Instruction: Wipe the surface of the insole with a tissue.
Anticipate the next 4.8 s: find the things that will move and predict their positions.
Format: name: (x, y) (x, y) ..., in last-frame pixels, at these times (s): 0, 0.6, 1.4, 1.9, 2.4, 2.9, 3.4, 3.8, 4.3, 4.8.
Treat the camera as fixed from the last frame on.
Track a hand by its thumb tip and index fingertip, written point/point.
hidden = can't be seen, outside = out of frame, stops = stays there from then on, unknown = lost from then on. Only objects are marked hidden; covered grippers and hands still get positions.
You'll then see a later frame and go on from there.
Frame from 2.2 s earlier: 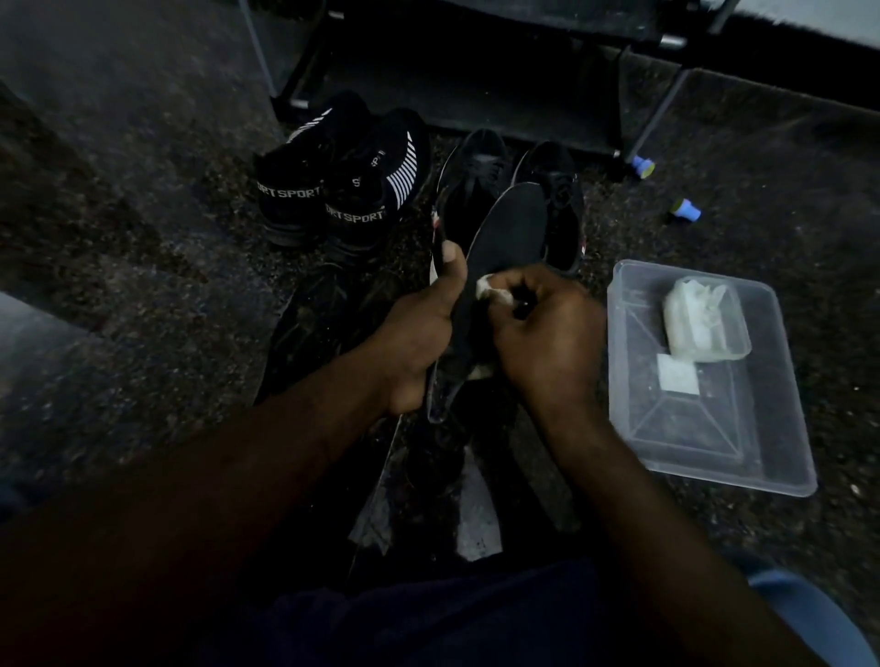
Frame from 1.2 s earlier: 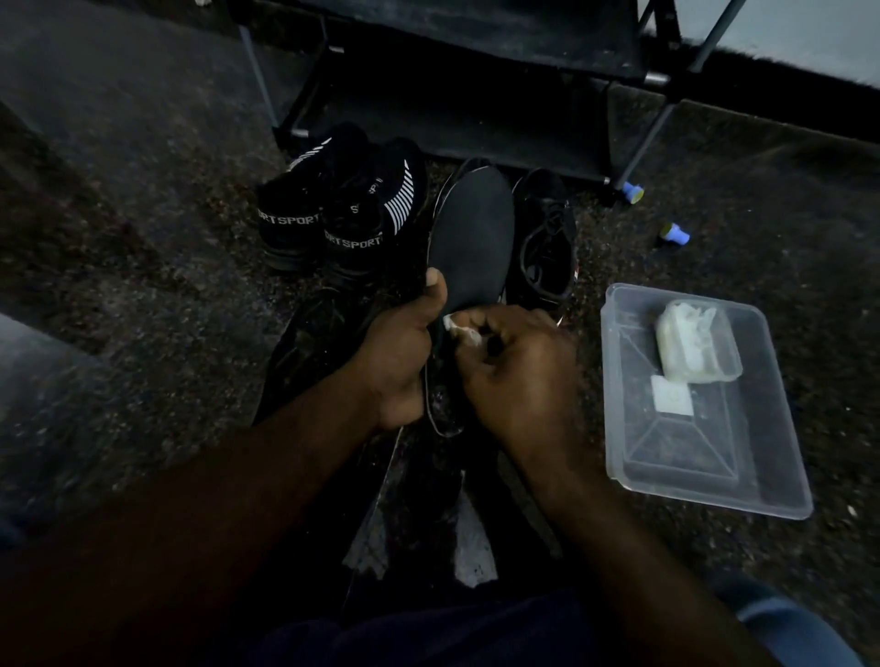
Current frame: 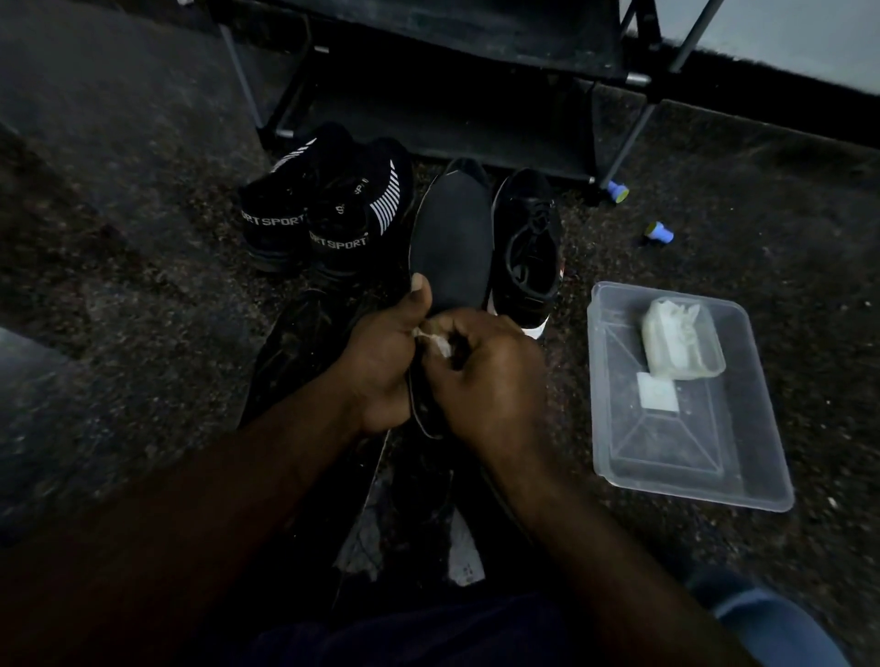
black insole: (448, 297) (448, 295) (449, 317) (460, 340) (458, 331) (458, 338) (453, 313) (420, 284) (452, 261) (439, 266)
crumpled white tissue: (435, 341) (463, 316) (504, 298) (461, 306) (458, 306) (451, 315) (479, 313) (486, 340) (481, 345) (498, 307)
left hand: (426, 277)/(483, 328) (427, 277)/(479, 318) (439, 308)/(458, 295) (453, 336)/(479, 299) (445, 348)/(480, 303) (438, 357)/(475, 307) (429, 342)/(462, 287) (404, 305)/(423, 258) (440, 312)/(461, 274) (430, 283)/(449, 257)
right hand: (428, 340)/(424, 329) (468, 321)/(460, 315) (510, 284)/(511, 276) (472, 310)/(464, 293) (467, 312)/(459, 293) (464, 321)/(448, 305) (488, 319)/(474, 306) (499, 314)/(499, 314) (470, 318)/(462, 324) (514, 300)/(530, 272)

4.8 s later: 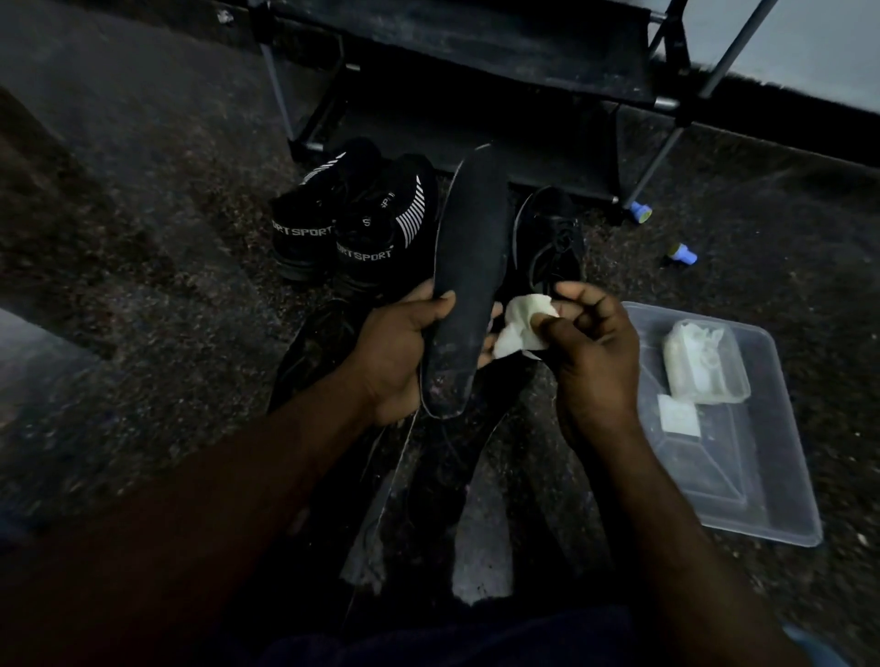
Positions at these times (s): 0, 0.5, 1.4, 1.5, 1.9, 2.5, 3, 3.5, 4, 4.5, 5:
black insole: (465, 282) (488, 340) (490, 321) (486, 326) (469, 296) (472, 299) (460, 303) (432, 283) (415, 237) (422, 241) (471, 267)
crumpled white tissue: (523, 325) (520, 310) (491, 343) (481, 353) (513, 325) (450, 359) (443, 361) (425, 372) (474, 343) (475, 341) (504, 318)
left hand: (456, 299)/(475, 273) (479, 301)/(532, 348) (478, 295)/(518, 344) (480, 296)/(514, 338) (452, 277)/(499, 313) (441, 276)/(508, 324) (438, 276)/(502, 329) (410, 257)/(474, 296) (408, 249)/(459, 265) (443, 284)/(474, 275) (481, 314)/(506, 314)
right hand: (540, 319)/(555, 291) (527, 313)/(531, 291) (494, 340)/(477, 328) (484, 352)/(471, 345) (524, 320)/(515, 309) (444, 356)/(437, 337) (443, 359)/(445, 357) (420, 369)/(427, 369) (478, 337)/(488, 336) (475, 344)/(475, 325) (515, 322)/(510, 298)

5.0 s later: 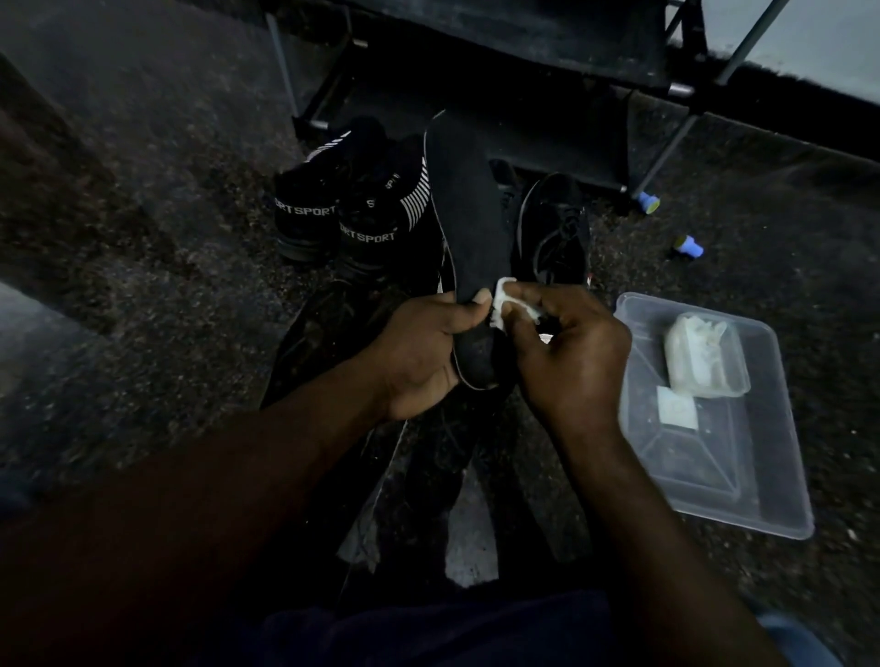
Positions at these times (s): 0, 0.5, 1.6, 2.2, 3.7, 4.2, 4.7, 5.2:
black insole: (476, 250) (447, 249) (458, 262) (453, 262) (481, 250) (493, 278) (499, 289) (483, 335)
crumpled white tissue: (507, 303) (473, 335) (462, 322) (471, 324) (483, 316) (503, 310) (493, 313) (499, 305)
left hand: (484, 299)/(509, 300) (432, 251)/(483, 269) (446, 256)/(501, 296) (427, 248)/(492, 282) (462, 286)/(484, 283) (475, 309)/(491, 309) (475, 357)/(507, 306) (466, 369)/(497, 341)
right hand: (519, 307)/(514, 283) (468, 339)/(467, 324) (468, 333)/(459, 313) (473, 333)/(466, 315) (485, 325)/(483, 301) (505, 313)/(505, 296) (494, 316)/(494, 297) (502, 312)/(498, 293)

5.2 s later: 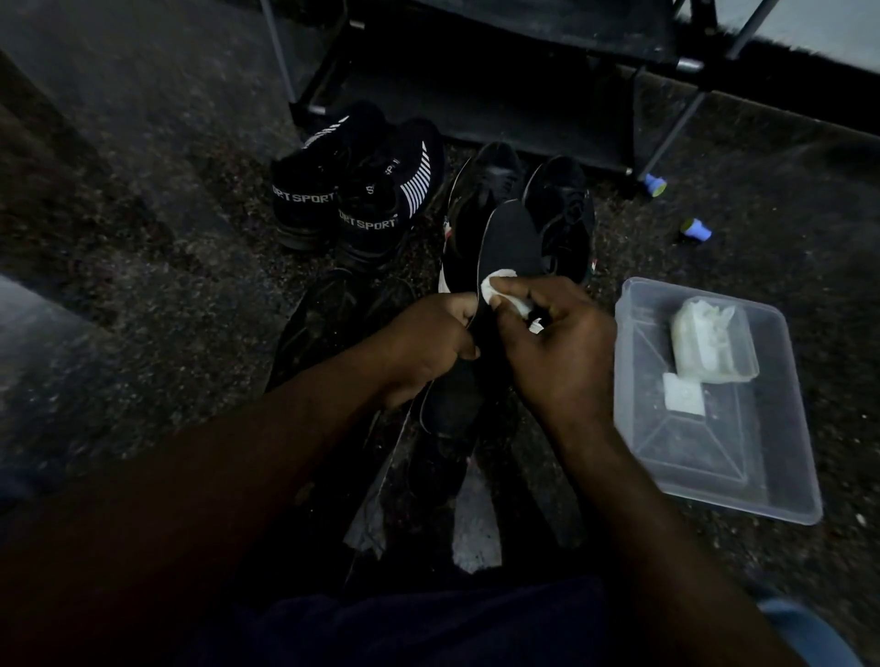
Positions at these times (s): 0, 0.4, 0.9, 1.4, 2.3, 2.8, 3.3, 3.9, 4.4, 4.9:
black insole: (485, 322) (487, 274) (466, 279) (488, 317) (484, 311) (496, 349) (498, 366) (485, 389) (471, 385) (474, 386)
crumpled white tissue: (502, 290) (477, 298) (458, 321) (504, 294) (505, 297) (495, 294) (512, 284) (539, 279) (494, 287) (526, 276)
left hand: (469, 357)/(500, 328) (467, 276)/(502, 301) (443, 243)/(467, 251) (483, 276)/(514, 291) (477, 267)/(493, 267) (483, 341)/(526, 294) (481, 359)/(520, 283) (483, 369)/(530, 272) (478, 342)/(517, 269) (484, 344)/(519, 269)
right hand: (505, 298)/(501, 278) (483, 317)/(470, 296) (462, 334)/(448, 313) (503, 297)/(506, 278) (504, 301)/(504, 280) (500, 292)/(499, 274) (521, 281)/(523, 261) (551, 273)/(552, 253) (507, 291)/(506, 276) (540, 277)/(538, 264)

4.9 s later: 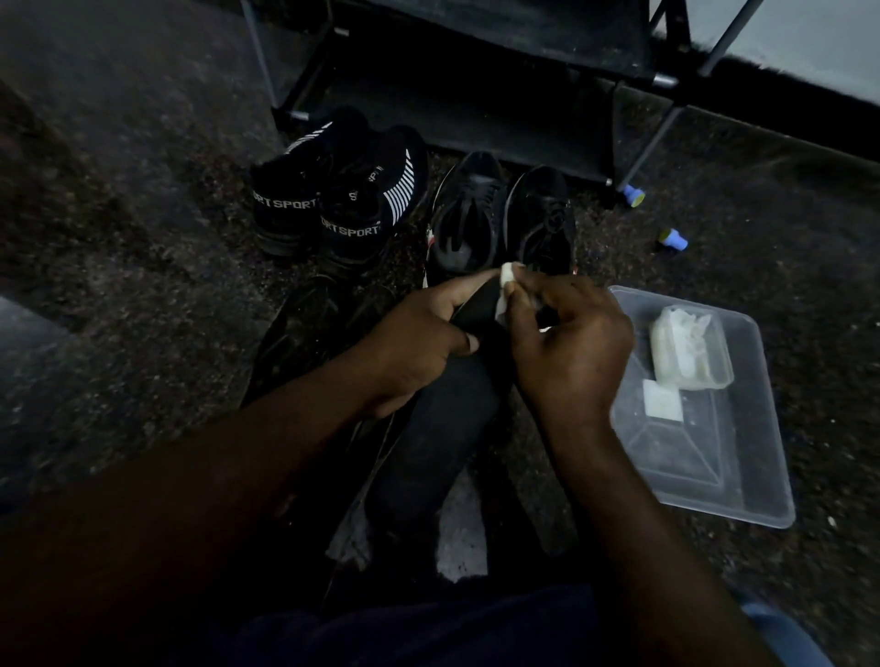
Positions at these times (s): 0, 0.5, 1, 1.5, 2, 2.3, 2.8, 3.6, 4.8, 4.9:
black insole: (457, 395) (441, 366) (422, 329) (448, 393) (432, 329) (439, 318) (453, 284) (437, 276) (490, 246) (490, 252)
crumpled white tissue: (507, 285) (476, 308) (465, 319) (517, 283) (473, 314) (474, 309) (436, 306) (403, 341) (458, 314) (464, 312)
left hand: (466, 352)/(501, 278) (439, 318)/(460, 245) (413, 287)/(421, 225) (468, 344)/(504, 294) (428, 285)/(446, 234) (437, 242)/(461, 250) (421, 235)/(498, 305) (398, 223)/(482, 275) (463, 276)/(484, 305) (463, 275)/(485, 292)
right hand: (521, 286)/(519, 273) (486, 302)/(480, 287) (468, 310)/(468, 302) (526, 277)/(527, 260) (478, 313)/(479, 299) (476, 311)/(483, 303) (446, 315)/(441, 307) (416, 339)/(413, 336) (473, 307)/(474, 298) (478, 301)/(479, 293)

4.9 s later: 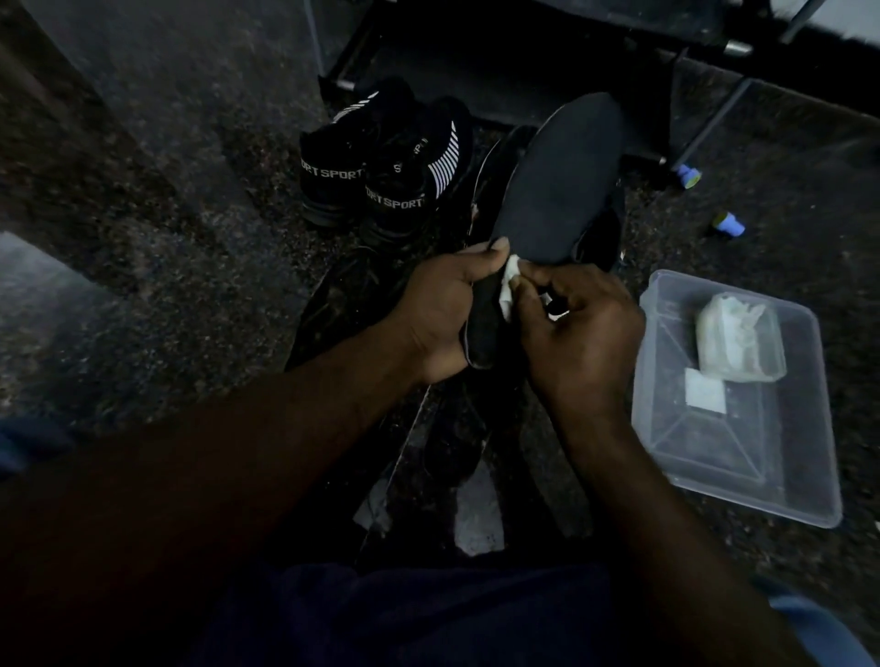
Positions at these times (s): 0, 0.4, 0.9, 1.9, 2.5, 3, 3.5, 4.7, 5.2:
black insole: (542, 226) (497, 207) (488, 210) (495, 218) (467, 209) (517, 212) (479, 201) (488, 220) (517, 236)
crumpled white tissue: (510, 286) (457, 312) (483, 299) (447, 316) (472, 307) (504, 287) (453, 318) (469, 319) (536, 280)
left hand: (512, 248)/(532, 268) (467, 204)/(501, 220) (461, 204)/(506, 216) (464, 211)/(503, 226) (436, 195)/(496, 214) (485, 224)/(520, 243) (447, 197)/(505, 220) (466, 211)/(499, 217) (497, 239)/(529, 253)
right hand: (526, 276)/(527, 268) (460, 313)/(451, 295) (491, 293)/(488, 288) (458, 306)/(454, 287) (484, 300)/(481, 290) (522, 282)/(518, 268) (470, 306)/(459, 297) (471, 324)/(476, 323) (545, 279)/(543, 275)

